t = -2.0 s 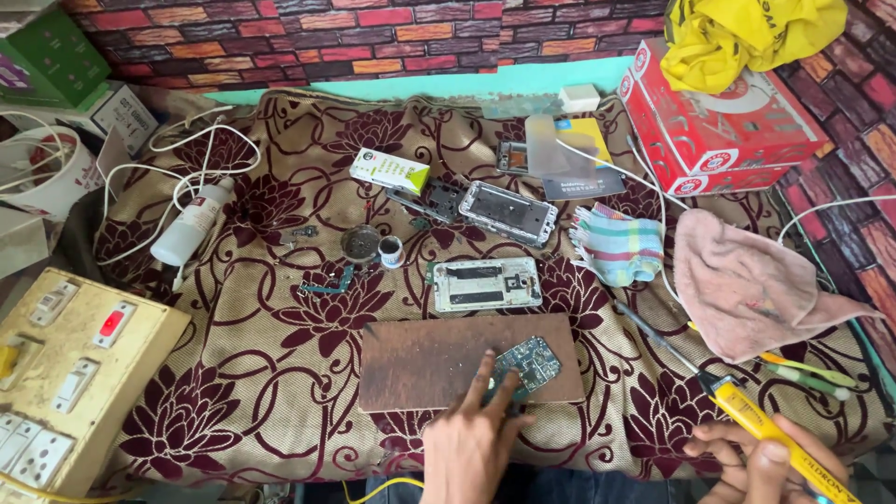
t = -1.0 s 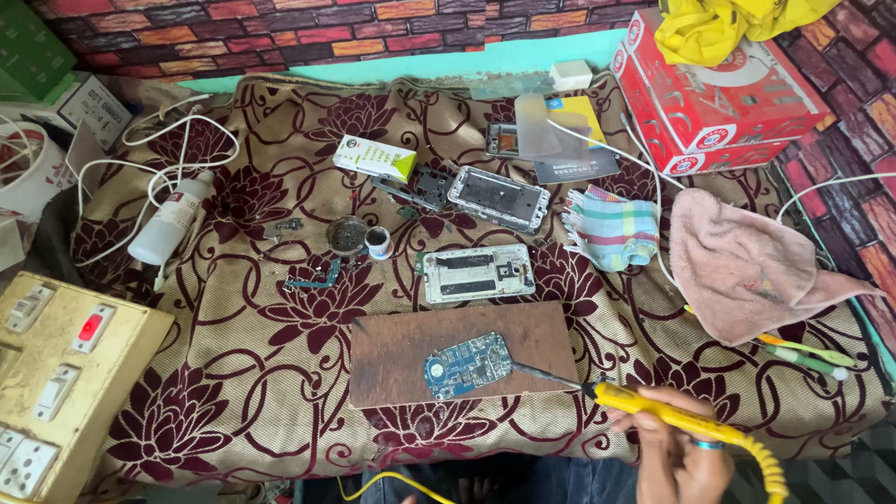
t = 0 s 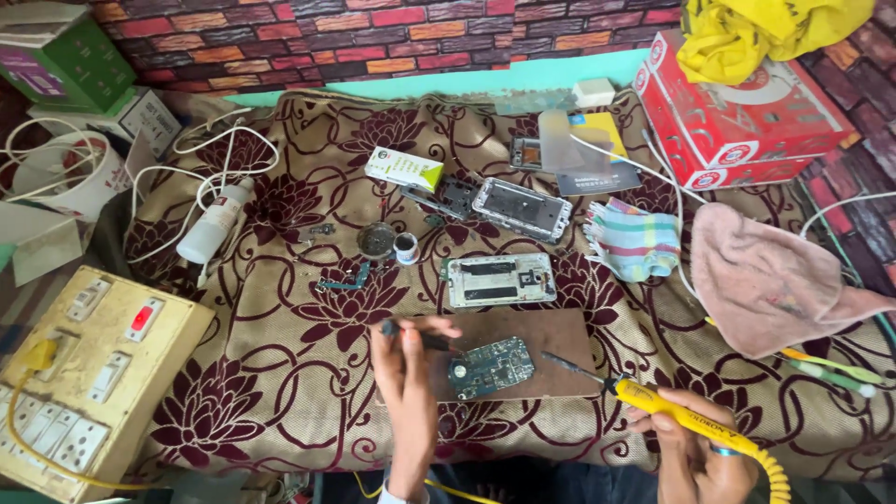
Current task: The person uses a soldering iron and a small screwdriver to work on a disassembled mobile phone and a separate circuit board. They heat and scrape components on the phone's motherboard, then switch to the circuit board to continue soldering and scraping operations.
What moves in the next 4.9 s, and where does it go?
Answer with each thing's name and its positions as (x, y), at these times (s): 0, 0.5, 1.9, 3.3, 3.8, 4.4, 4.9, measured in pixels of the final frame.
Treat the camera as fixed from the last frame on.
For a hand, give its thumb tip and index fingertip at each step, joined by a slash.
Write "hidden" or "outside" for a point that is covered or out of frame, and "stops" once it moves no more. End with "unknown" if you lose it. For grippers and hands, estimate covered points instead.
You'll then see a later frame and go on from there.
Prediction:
yellow soldering iron: (640, 398) (644, 393) (631, 390) (607, 394) (607, 395) (600, 392) (602, 387)
left hand: (406, 336)/(416, 333) (389, 334)/(401, 332) (425, 338)/(437, 343) (440, 340)/(452, 349) (444, 340)/(453, 353) (435, 341)/(449, 349) (422, 334)/(433, 333)
right hand: (662, 408)/(669, 388) (667, 405)/(672, 384) (645, 405)/(646, 380) (620, 406)/(619, 384) (620, 406)/(620, 386) (616, 404)/(615, 384) (614, 398)/(613, 380)

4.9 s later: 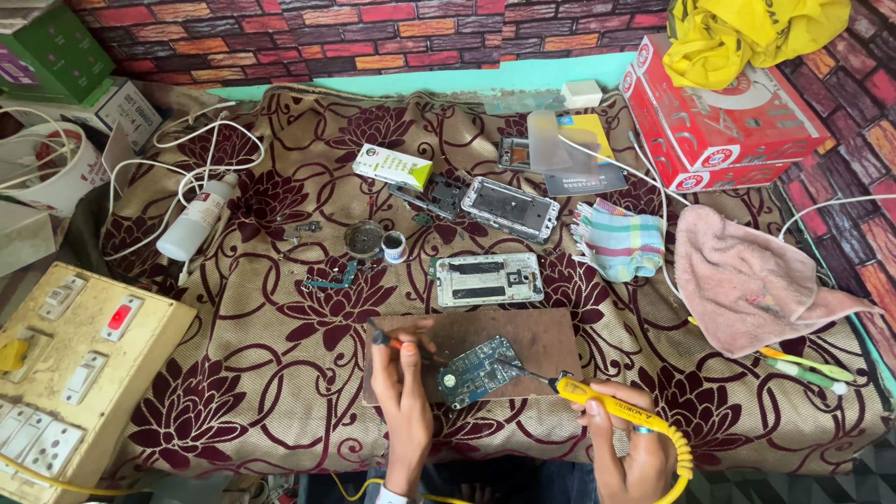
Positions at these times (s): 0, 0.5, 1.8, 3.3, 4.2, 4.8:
small black and orange screwdriver: (403, 347) (443, 346) stops
left hand: (405, 342)/(417, 340) (460, 353)/(462, 344) stops

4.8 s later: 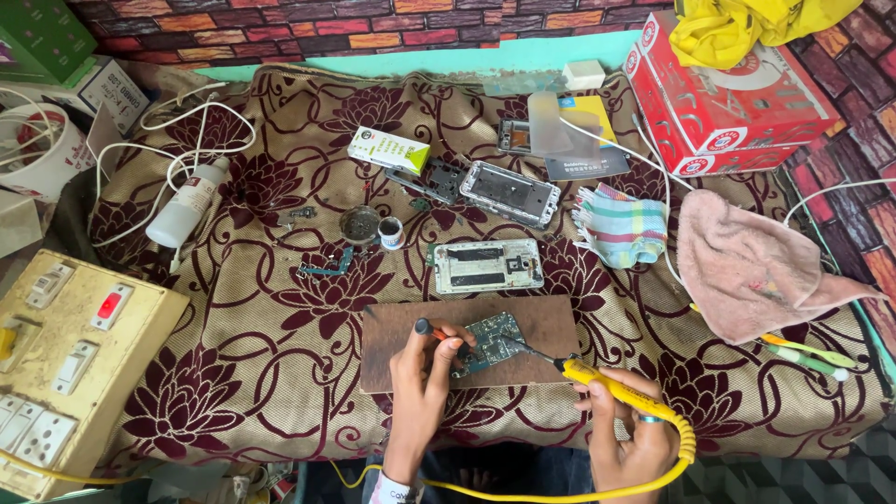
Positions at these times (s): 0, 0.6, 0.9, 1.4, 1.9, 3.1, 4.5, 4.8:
small black and orange screwdriver: (444, 336) (444, 336) (443, 335) (442, 335) (442, 333) (443, 333) (469, 353) (472, 350)
left hand: (454, 335)/(461, 335) (454, 333)/(460, 335) (455, 333)/(459, 334) (454, 333)/(458, 334) (453, 331)/(457, 332) (454, 329)/(458, 332) (475, 360)/(475, 345) (480, 363)/(480, 347)
right hand: (598, 381)/(606, 370) (599, 379)/(605, 362) (591, 384)/(600, 367) (575, 399)/(597, 368) (574, 390)/(584, 363) (573, 393)/(577, 367) stops

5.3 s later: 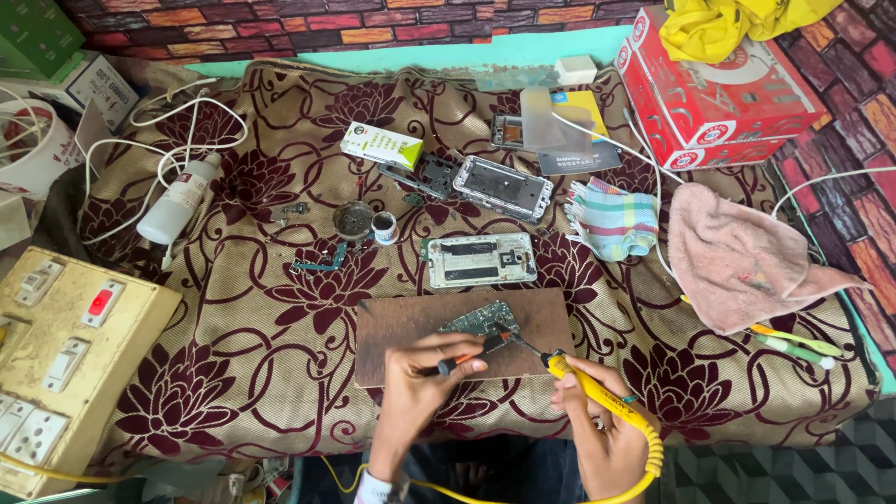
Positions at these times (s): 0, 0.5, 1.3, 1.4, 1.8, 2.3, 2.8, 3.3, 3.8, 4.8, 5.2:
small black and orange screwdriver: (470, 354) (488, 391) (470, 382) (460, 374) (442, 363) (429, 332) (424, 321) stops
left hand: (482, 370)/(482, 351) (499, 404)/(490, 390) (478, 388)/(471, 373) (465, 383)/(461, 368) (447, 371)/(441, 359) (420, 330)/(432, 324) (414, 313)/(425, 314) (415, 304)/(425, 309) stops
right hand: (567, 382)/(568, 360) (562, 383)/(563, 362) (563, 381)/(564, 360) (563, 382)/(564, 360) (559, 384)/(562, 364) (563, 385)/(566, 368) (584, 381)/(585, 357) (575, 378)/(574, 356) (573, 377)/(573, 356) (559, 385)/(561, 359) (560, 384)/(561, 358)

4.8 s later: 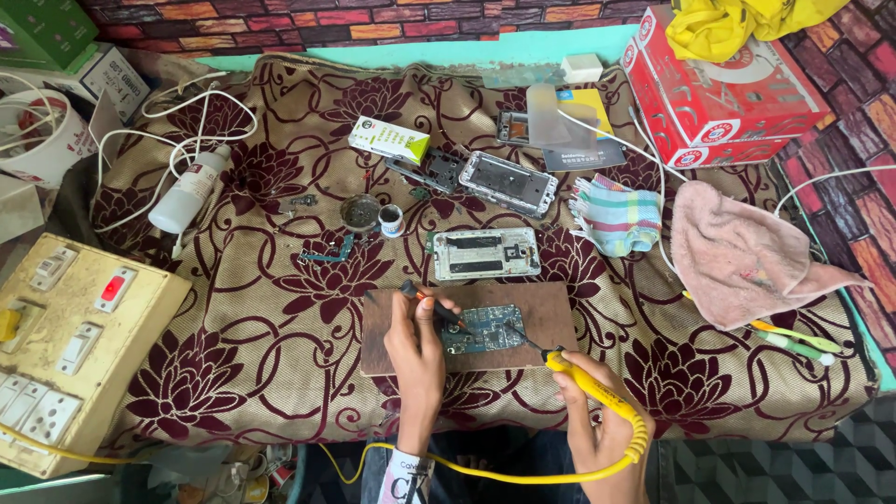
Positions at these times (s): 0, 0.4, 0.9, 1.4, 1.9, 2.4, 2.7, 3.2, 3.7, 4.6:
yellow soldering iron: (571, 371) (572, 368) (575, 367) (576, 366) (584, 364) stops
small black and orange screwdriver: (437, 308) (438, 308) (432, 310) (404, 315) (417, 313) stops
left hand: (426, 296)/(435, 301) (427, 296)/(436, 302) (419, 302)/(428, 300) (395, 311)/(407, 312) (404, 305)/(416, 308) stops
right hand: (566, 377)/(569, 353) (567, 377)/(569, 351) (568, 376)/(570, 352) (570, 375)/(572, 352) (579, 371)/(577, 351) stops

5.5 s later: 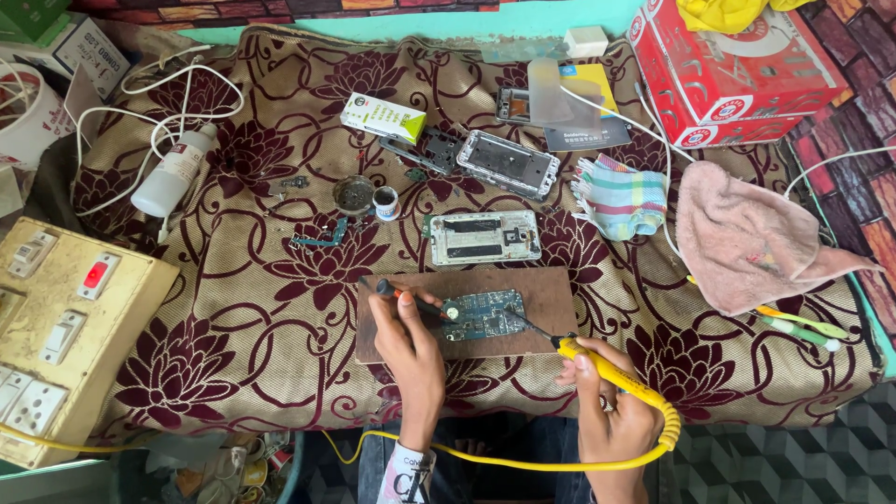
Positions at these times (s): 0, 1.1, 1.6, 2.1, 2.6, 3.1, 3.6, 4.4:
small black and orange screwdriver: (413, 301) (416, 299) (438, 303) (452, 304) (438, 301) stops
left hand: (403, 292)/(414, 301) (408, 293)/(419, 301) (430, 296)/(439, 296) (459, 310)/(451, 297) (447, 304)/(439, 298) stops

